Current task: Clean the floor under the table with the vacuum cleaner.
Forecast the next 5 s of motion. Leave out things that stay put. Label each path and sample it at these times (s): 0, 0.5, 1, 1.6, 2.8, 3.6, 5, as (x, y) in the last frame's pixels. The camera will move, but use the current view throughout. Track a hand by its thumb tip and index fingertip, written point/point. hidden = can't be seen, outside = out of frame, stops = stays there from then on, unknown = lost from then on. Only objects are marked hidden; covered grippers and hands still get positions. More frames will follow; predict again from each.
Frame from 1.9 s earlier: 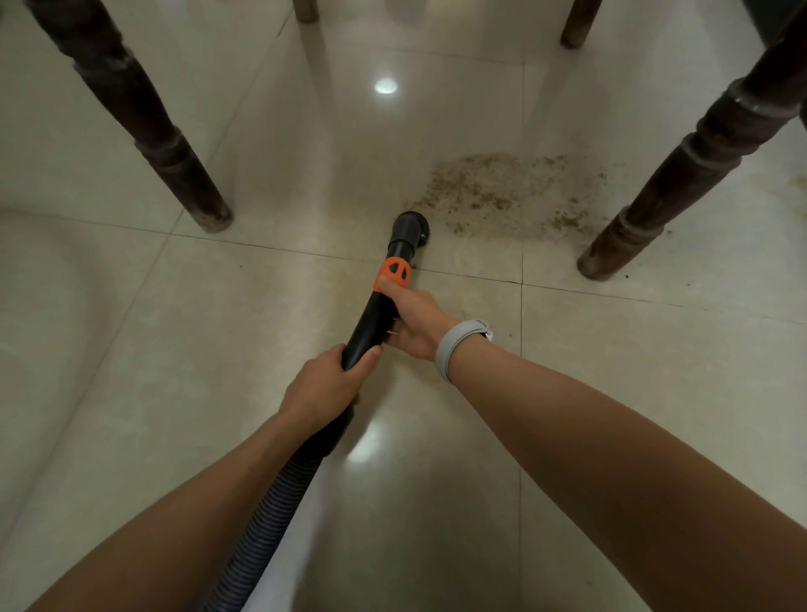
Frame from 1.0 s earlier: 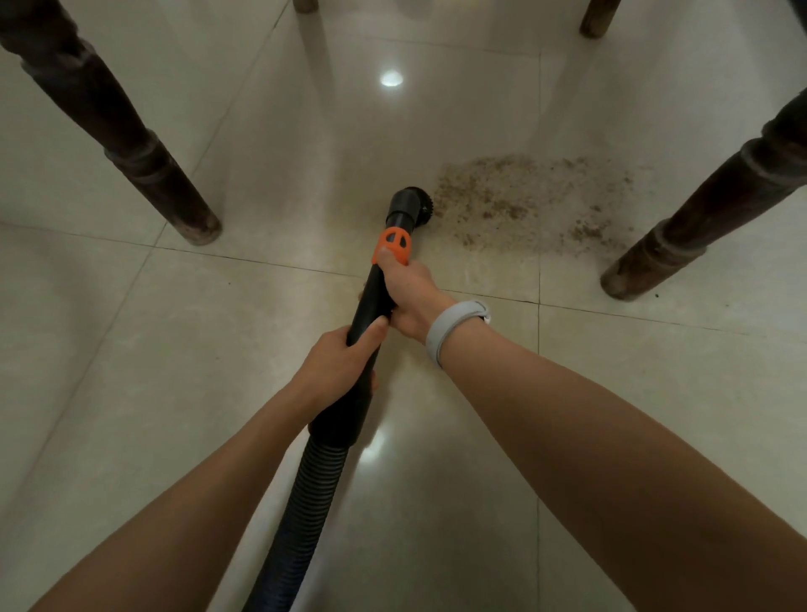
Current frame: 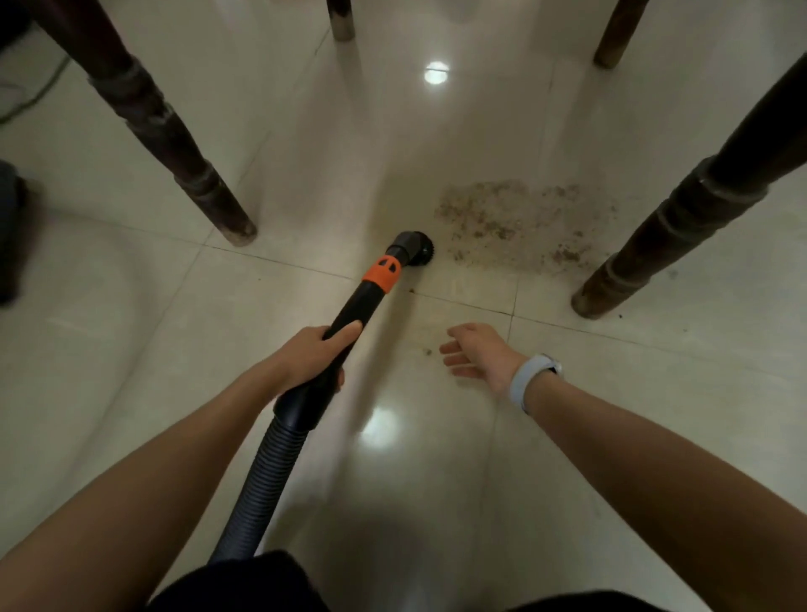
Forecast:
black vacuum hose with orange collar and brush nozzle: (349, 318) (310, 402) (346, 469) (377, 463) (436, 513) (324, 413) (359, 310)
left hand: (363, 324)/(350, 355) (314, 421)/(297, 444) (335, 496)/(319, 498) (368, 489)/(353, 491) (430, 538)/(395, 533) (323, 427)/(301, 456) (363, 313)/(343, 345)
right hand: (452, 330)/(447, 335) (347, 327)/(346, 338) (411, 405)/(404, 415) (446, 402)/(434, 412) (524, 490)/(506, 493) (376, 350)/(371, 363) (379, 268)/(384, 283)

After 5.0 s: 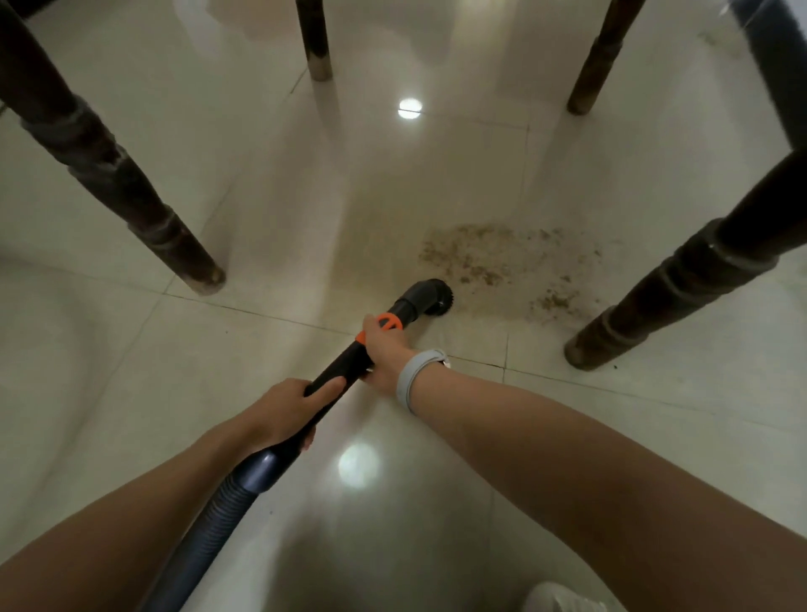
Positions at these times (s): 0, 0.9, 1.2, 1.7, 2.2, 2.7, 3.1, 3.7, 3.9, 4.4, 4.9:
black vacuum hose with orange collar and brush nozzle: (340, 372) (389, 295) (386, 295) (378, 315) (366, 337) (353, 376) (367, 385) (454, 379) (471, 371) (429, 382) (399, 425)
left hand: (345, 378)/(322, 416) (398, 301)/(393, 344) (379, 316)/(384, 350) (374, 325)/(375, 365) (368, 353)/(358, 395) (345, 403)/(320, 432) (364, 407)/(328, 437) (449, 383)/(419, 410) (467, 371)/(438, 395) (428, 394)/(402, 415) (403, 434)/(371, 465)
right hand: (362, 322)/(368, 338) (393, 257)/(394, 268) (400, 239)/(391, 258) (391, 264)/(388, 282) (379, 287)/(380, 301) (378, 329)/(374, 343) (394, 342)/(392, 358) (485, 342)/(481, 356) (508, 334)/(499, 347) (462, 343)/(455, 356) (424, 382)/(420, 398)

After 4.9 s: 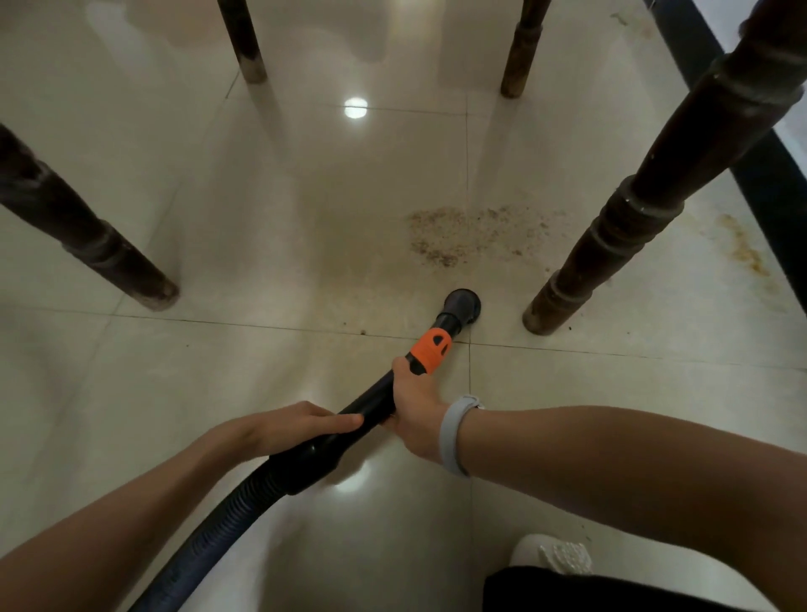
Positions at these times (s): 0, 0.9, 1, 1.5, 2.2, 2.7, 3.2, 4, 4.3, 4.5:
black vacuum hose with orange collar and brush nozzle: (371, 408) (373, 398) (365, 390) (338, 345) (367, 339) (391, 335) (390, 323) (375, 307) (380, 301) (365, 294)
left hand: (374, 414)/(348, 451) (370, 404)/(350, 443) (363, 399)/(345, 440) (339, 355)/(327, 396) (367, 347)/(353, 382) (390, 341)/(375, 375) (392, 328)/(374, 359) (373, 329)/(364, 343) (375, 326)/(360, 335) (358, 317)/(346, 331)
right hand: (391, 364)/(388, 379) (395, 355)/(391, 370) (382, 347)/(379, 359) (347, 305)/(348, 318) (379, 295)/(381, 309) (405, 292)/(407, 306) (411, 274)/(409, 294) (381, 253)/(382, 273) (382, 253)/(383, 272) (366, 249)/(366, 270)

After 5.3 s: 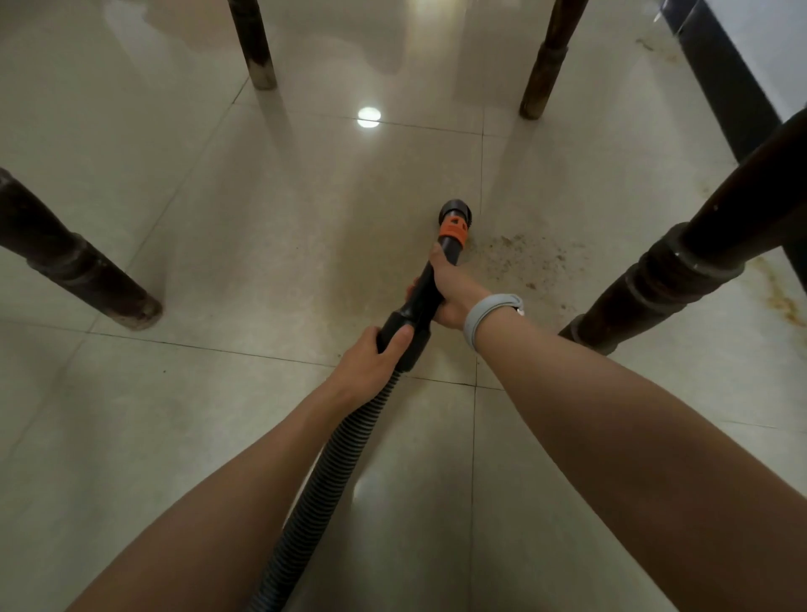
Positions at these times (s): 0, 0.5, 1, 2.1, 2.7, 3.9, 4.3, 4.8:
black vacuum hose with orange collar and brush nozzle: (421, 303) (381, 325) (398, 319) (431, 362) (448, 373) (472, 337) (445, 411) (404, 389)
left hand: (408, 325)/(396, 340) (354, 343)/(355, 365) (383, 333)/(374, 351) (428, 386)/(416, 410) (455, 404)/(426, 431) (462, 347)/(446, 378) (444, 466)/(418, 468) (406, 439)/(398, 420)
right hand: (425, 246)/(421, 273) (401, 274)/(396, 294) (422, 262)/(413, 287) (447, 304)/(438, 327) (466, 317)/(458, 339) (490, 286)/(491, 308) (464, 345)/(468, 358) (418, 325)/(425, 336)

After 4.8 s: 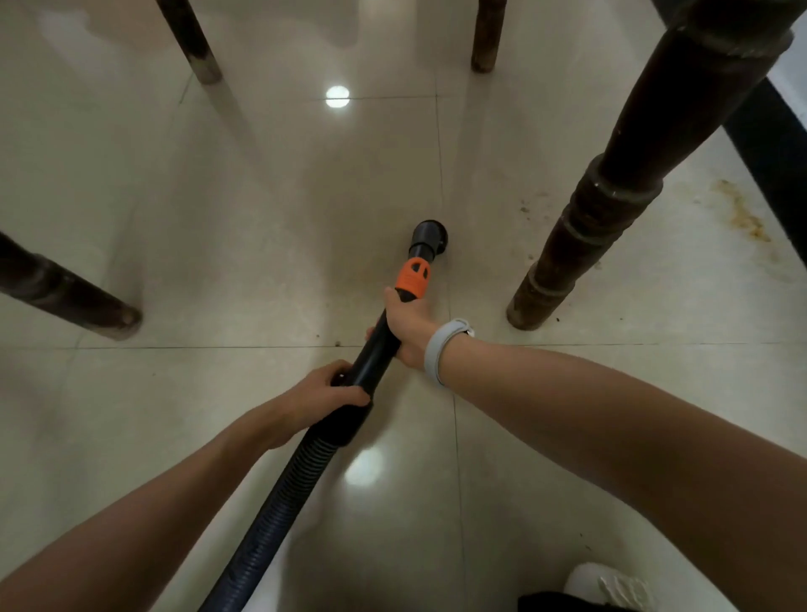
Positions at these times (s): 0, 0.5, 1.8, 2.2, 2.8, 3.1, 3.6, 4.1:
black vacuum hose with orange collar and brush nozzle: (375, 356) (329, 388) (371, 380) (390, 408) (364, 417) (376, 460) (492, 428) (552, 436)
left hand: (377, 401)/(372, 386) (352, 423)/(344, 428) (367, 394)/(361, 433) (385, 405)/(367, 481) (374, 403)/(353, 467) (391, 452)/(348, 518) (516, 421)/(474, 471) (595, 425)/(545, 475)
right hand: (381, 295)/(392, 305) (319, 321)/(332, 335) (375, 319)/(392, 326) (413, 335)/(413, 350) (384, 334)/(397, 345) (414, 380)/(424, 396) (526, 357)/(533, 371) (584, 366)/(592, 379)

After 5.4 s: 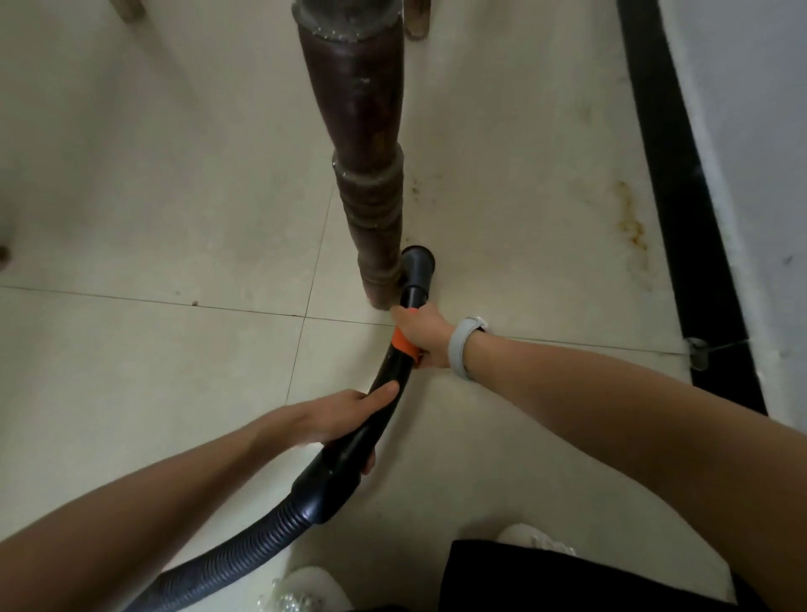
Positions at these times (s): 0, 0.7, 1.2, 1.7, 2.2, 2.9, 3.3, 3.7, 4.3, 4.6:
black vacuum hose with orange collar and brush nozzle: (382, 396) (436, 366) (512, 368) (495, 356) (445, 408) (384, 475) (390, 440) (435, 369) (405, 323) (439, 312)
left hand: (400, 381)/(379, 438) (452, 349)/(442, 397) (539, 360)/(530, 389) (522, 348)/(516, 374) (463, 422)/(445, 434) (403, 463)/(387, 501) (411, 427)/(393, 461) (459, 356)/(444, 387) (419, 323)/(409, 339) (454, 314)/(442, 336)
right hand: (392, 315)/(400, 318) (431, 292)/(441, 300) (455, 310)/(463, 311) (435, 296)/(443, 298) (425, 332)/(429, 333) (380, 387)/(388, 393) (395, 357)/(404, 361) (443, 291)/(448, 299) (400, 254)/(402, 258) (437, 245)/(435, 257)

